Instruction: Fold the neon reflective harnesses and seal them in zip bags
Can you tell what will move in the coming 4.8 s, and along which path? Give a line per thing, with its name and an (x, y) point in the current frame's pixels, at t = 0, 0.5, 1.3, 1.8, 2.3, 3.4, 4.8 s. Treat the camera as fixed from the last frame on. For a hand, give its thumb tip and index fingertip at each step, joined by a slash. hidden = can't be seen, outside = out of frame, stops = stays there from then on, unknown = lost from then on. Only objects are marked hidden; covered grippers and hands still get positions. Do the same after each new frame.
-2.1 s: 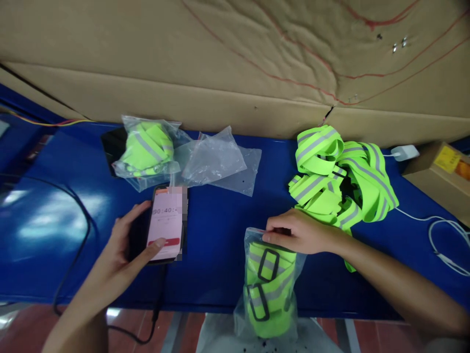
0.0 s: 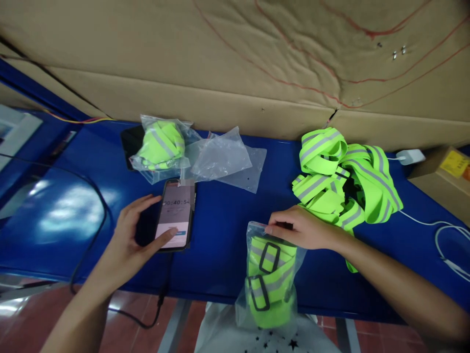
left hand: (172, 224)/(160, 198) (151, 210)/(147, 201) (156, 161)/(153, 153) (173, 171)/(155, 138) (169, 173)/(160, 155) (176, 180)/(166, 149) (188, 199)/(174, 148)

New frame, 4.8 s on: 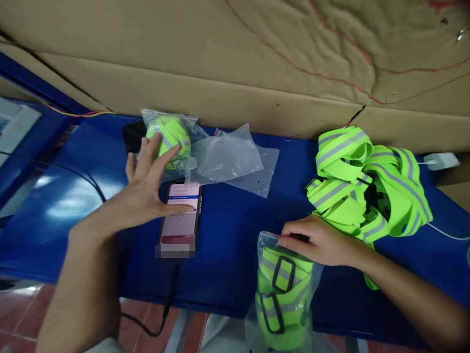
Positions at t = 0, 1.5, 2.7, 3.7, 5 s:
zip bag with folded neon harness and two black sliders: (283, 291) (283, 295) (266, 270) (184, 131) (192, 136)
neon reflective harness with black buckle: (342, 168) (342, 168) (342, 168) (344, 172) (310, 243)
right hand: (280, 244)/(289, 250) (279, 246)/(287, 249) (289, 233)/(306, 234) (345, 178)/(355, 139) (312, 237)/(308, 210)

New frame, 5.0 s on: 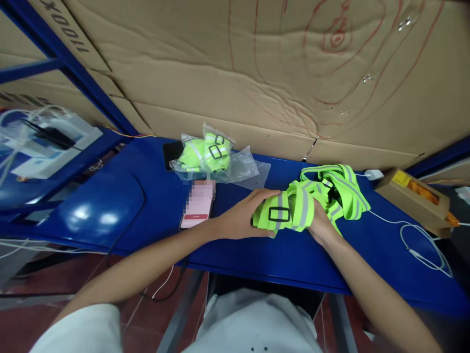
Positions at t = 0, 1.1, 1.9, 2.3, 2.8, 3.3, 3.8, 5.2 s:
neon reflective harness with black buckle: (288, 210) (263, 230) (271, 234) (273, 248) (271, 248) (272, 241) (287, 242) (341, 220)
left hand: (274, 240)/(280, 193) (265, 204)/(258, 234) (260, 195)/(259, 191) (255, 189)/(266, 206) (263, 226)/(272, 203) (261, 219)/(258, 196) (261, 213)/(262, 214) (321, 333)/(321, 276)
right hand: (288, 206)/(287, 195) (267, 240)/(263, 214) (279, 224)/(290, 186) (282, 214)/(274, 209) (284, 203)/(279, 207) (276, 224)/(282, 211) (318, 224)/(311, 228) (373, 173)/(394, 160)

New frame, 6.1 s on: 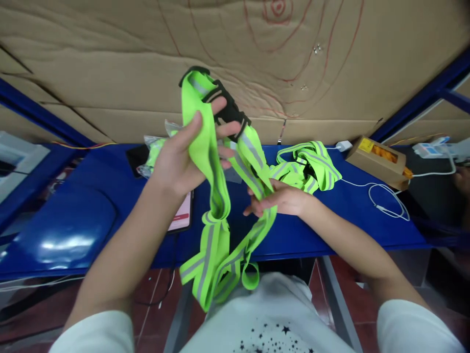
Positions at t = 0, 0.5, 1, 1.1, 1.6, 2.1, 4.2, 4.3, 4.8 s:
neon reflective harness with black buckle: (228, 186) (250, 208) (254, 194) (257, 182) (251, 178) (245, 175) hidden (237, 198) (235, 200)
right hand: (262, 205)/(251, 193) (363, 209)/(327, 199) (345, 184)/(336, 174) (334, 179)/(331, 171) (254, 213)/(251, 193) (233, 196)/(236, 176) (297, 244)/(285, 226) (307, 236)/(295, 220) (282, 241)/(261, 234)

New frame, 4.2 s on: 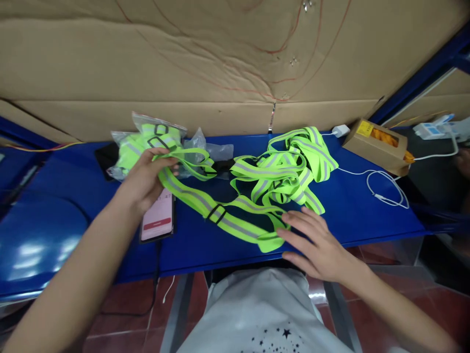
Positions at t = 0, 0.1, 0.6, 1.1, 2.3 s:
right hand: (290, 246)/(275, 229) (301, 236)/(287, 222) (275, 242)/(252, 236) (303, 194)/(294, 187) (233, 177)/(233, 155)

